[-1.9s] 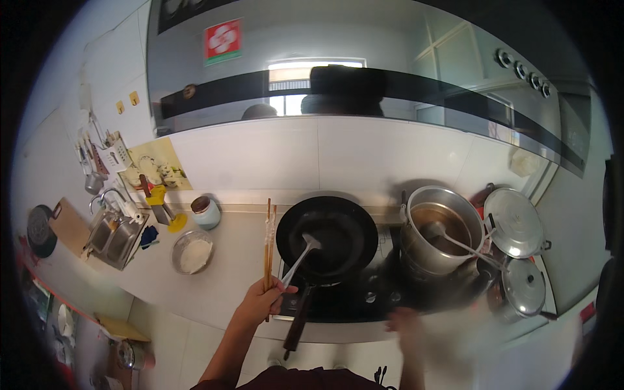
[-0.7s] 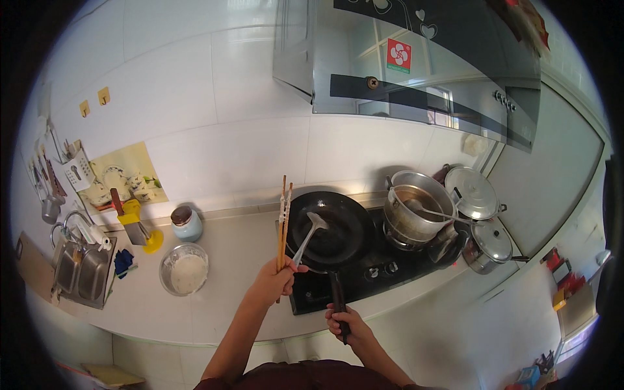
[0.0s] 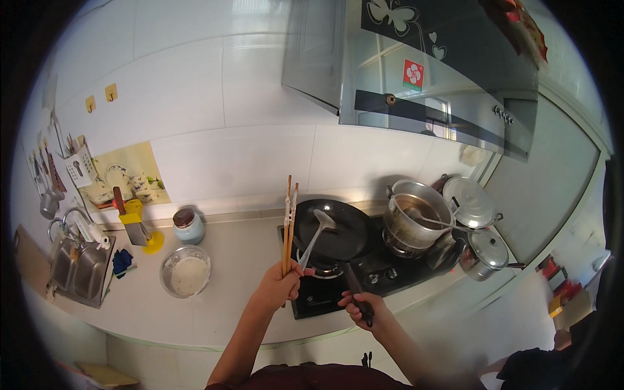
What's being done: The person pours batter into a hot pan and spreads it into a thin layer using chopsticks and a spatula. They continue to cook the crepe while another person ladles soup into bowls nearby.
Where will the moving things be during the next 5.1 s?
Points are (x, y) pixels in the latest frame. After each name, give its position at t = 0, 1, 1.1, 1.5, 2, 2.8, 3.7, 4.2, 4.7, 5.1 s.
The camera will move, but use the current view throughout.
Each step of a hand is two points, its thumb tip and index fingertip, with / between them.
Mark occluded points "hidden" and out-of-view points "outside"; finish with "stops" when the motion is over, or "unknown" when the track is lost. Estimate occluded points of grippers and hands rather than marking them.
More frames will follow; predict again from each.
pair of wooden chopsticks: (289, 236) (291, 242) (292, 242) (298, 242) (292, 247) (294, 246) (300, 249) (304, 250) (305, 242) (295, 249)
metal spatula: (312, 242) (314, 248) (315, 249) (319, 250) (312, 256) (308, 256) (313, 260) (317, 258) (308, 254) (297, 260)
stove knob: (391, 274) (391, 274) (391, 274) (391, 274) (391, 274) (376, 280) (377, 280) (391, 274) stops
left hand: (298, 276)/(299, 273) (297, 278)/(298, 278) (298, 279)/(299, 278) (303, 280)/(305, 278) (300, 281)/(301, 278) (299, 285)/(302, 282) (307, 287)/(310, 285) (312, 286)/(314, 282) (303, 277)/(304, 278) (290, 280)/(290, 283)
right hand: (358, 296)/(347, 295) (351, 320)/(341, 314) (350, 320)/(342, 314) (353, 312)/(340, 312) (360, 307)/(344, 311) (372, 281)/(374, 275) (374, 281)/(379, 278) (416, 277)/(415, 273) (351, 325)/(347, 314) (300, 280)/(288, 278)

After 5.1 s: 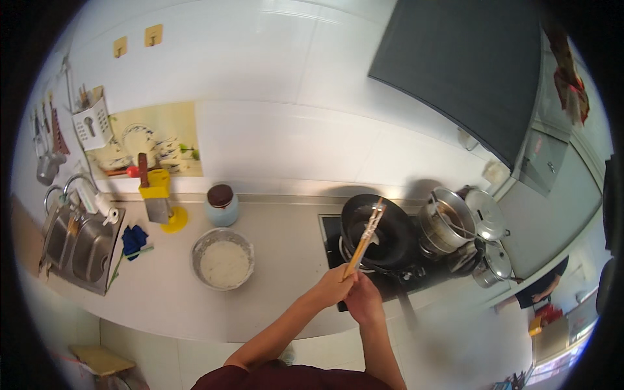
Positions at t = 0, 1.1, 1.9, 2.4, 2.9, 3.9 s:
pair of wooden chopsticks: (363, 246) (206, 277) (203, 281) (185, 279) (183, 279) (201, 278)
metal spatula: (365, 257) (371, 255) (369, 244) (378, 254) (384, 249) (387, 251)
left hand: (355, 276)/(354, 279) (215, 308)/(222, 300) (211, 313)/(219, 306) (195, 308)/(201, 300) (193, 308)/(199, 300) (203, 304)/(208, 301)
right hand: (370, 277)/(353, 274) (365, 280)/(362, 274) (374, 275)/(370, 270) (393, 287)/(391, 284) (400, 283)/(400, 283) (404, 286)/(402, 286)

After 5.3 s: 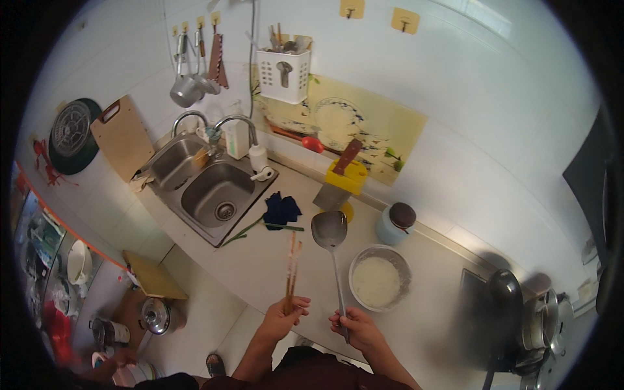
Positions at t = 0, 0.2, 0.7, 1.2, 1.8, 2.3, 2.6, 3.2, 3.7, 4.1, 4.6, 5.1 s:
pair of wooden chopsticks: (292, 274) (300, 273) (287, 293) (282, 298) (280, 296) (306, 279) (357, 291) (418, 286) (425, 292) (430, 296) (458, 331) (468, 329)
metal spatula: (335, 268) (314, 258) (296, 225) (284, 224) stops
steel batter bowl: (379, 279) (379, 279) (379, 279) (379, 279) (379, 279) (379, 279) (379, 279) (373, 276) (381, 284) (389, 294) (416, 312) (437, 304)
left hand: (301, 308)/(305, 307) (306, 306)/(309, 302) (289, 317)/(292, 312) (283, 322)/(287, 319) (282, 321)/(286, 318) (308, 316)/(309, 308) (355, 332)/(357, 315) (354, 281)/(347, 280) (368, 291)/(360, 283) (373, 303)/(367, 292) (402, 323)/(390, 310) (423, 313)/(413, 298)
right hand: (343, 317)/(338, 312) (324, 300)/(319, 297) (302, 259)/(299, 258) (293, 255)/(290, 254) (292, 255)/(293, 253) (323, 315)/(312, 293) (352, 325)/(348, 307) (428, 281)/(417, 284) (434, 290)/(427, 290) (435, 299)/(428, 296) (470, 323)/(462, 322) (482, 325)/(476, 322)

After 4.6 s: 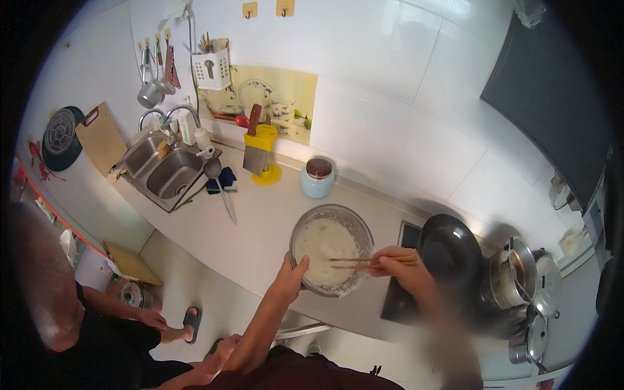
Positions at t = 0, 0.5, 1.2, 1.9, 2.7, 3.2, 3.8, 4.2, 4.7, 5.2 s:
pair of wooden chopsticks: (371, 262) (378, 258) (498, 254) (490, 273) (487, 273) (476, 258) (487, 247) (483, 250) (488, 256) (486, 256)
steel batter bowl: (331, 251) (352, 241) (455, 225) (463, 243) (463, 239) (459, 231) (468, 220) (474, 225) (479, 225) (473, 224)
left hand: (311, 256)/(305, 249) (328, 244)/(324, 235) (447, 217)/(437, 194) (464, 234)/(465, 214) (464, 232)/(468, 213) (459, 224)/(469, 208) (461, 218)/(474, 202) (470, 219)/(483, 203) (476, 219)/(487, 202) (470, 215)/(477, 197)
right hand: (383, 254)/(375, 253) (396, 253)/(388, 250) (504, 251)/(498, 248) (497, 271)/(491, 270) (493, 274)/(489, 271) (483, 260)/(479, 257) (492, 250)/(490, 246) (486, 250)/(483, 247) (489, 255)/(486, 253) (491, 257)/(488, 254)

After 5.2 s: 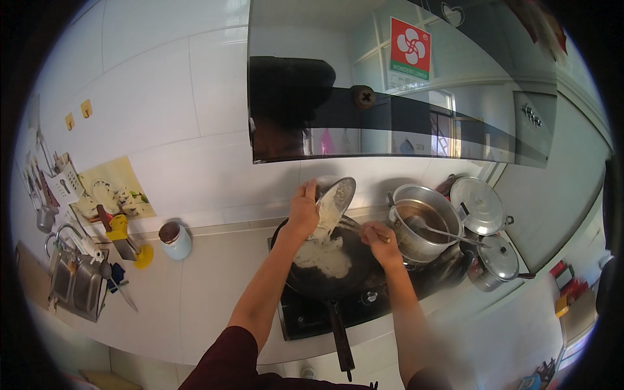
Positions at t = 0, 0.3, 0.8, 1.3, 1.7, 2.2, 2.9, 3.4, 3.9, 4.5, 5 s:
pair of wooden chopsticks: (361, 231) (350, 228) (363, 270) (342, 271) (341, 271) (332, 270) (342, 252) (340, 263) (344, 280) (356, 275) (360, 270)
steel batter bowl: (332, 206) (330, 202) (320, 225) (322, 240) (326, 242) (329, 240) (327, 237) (329, 240) (337, 245) (341, 243) (342, 240)
left hand: (316, 202)/(314, 180) (315, 198)/(310, 176) (297, 228)/(293, 203) (301, 245)/(303, 218) (304, 245)/(310, 216) (306, 242)/(312, 214) (305, 239)/(309, 212) (308, 246)/(318, 216) (318, 250)/(329, 221) (318, 250)/(334, 223) (314, 255)/(332, 226)
right hand: (366, 228)/(363, 227) (355, 228)/(353, 227) (368, 270)/(363, 265) (350, 267)/(348, 266) (353, 270)/(349, 269) (343, 270)/(338, 268) (354, 250)/(350, 252) (350, 265)/(345, 265) (355, 282)/(351, 278) (356, 275)/(355, 273) (361, 271)/(360, 268)

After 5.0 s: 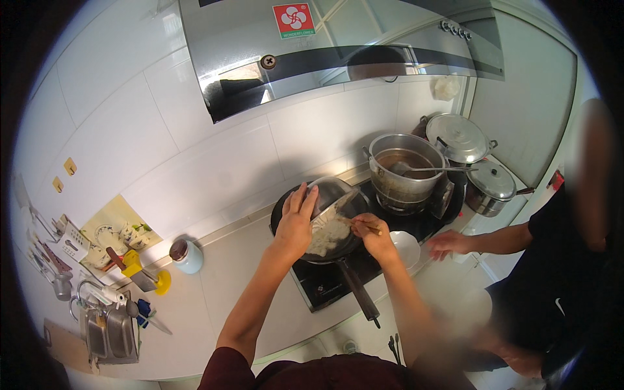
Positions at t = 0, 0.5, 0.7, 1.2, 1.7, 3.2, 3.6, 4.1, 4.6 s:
pair of wooden chopsticks: (355, 223) (330, 243) (340, 242) (357, 229) (350, 230) (312, 233) (336, 235) (323, 247) (325, 241)
metal spatula: (147, 319) (147, 319) (147, 319) (147, 319) (147, 319) (152, 331) (145, 331) (204, 302) (306, 236)
steel batter bowl: (329, 201) (322, 193) (295, 183) (227, 237) (225, 281) stops
left hand: (307, 221)/(314, 189) (301, 198)/(290, 175) (276, 191)/(261, 182) (212, 252)/(218, 247) (216, 291)/(217, 292) (165, 330)/(165, 334) (155, 338)/(155, 340) (218, 328)/(217, 326) (307, 249)/(310, 250)
right hand: (355, 224)/(354, 222) (336, 245)/(333, 242) (345, 244)/(342, 241) (361, 227)/(358, 227) (353, 228)/(351, 228) (321, 236)/(322, 231) (331, 233)/(331, 230) (318, 251)/(317, 248) (321, 270)/(318, 260)

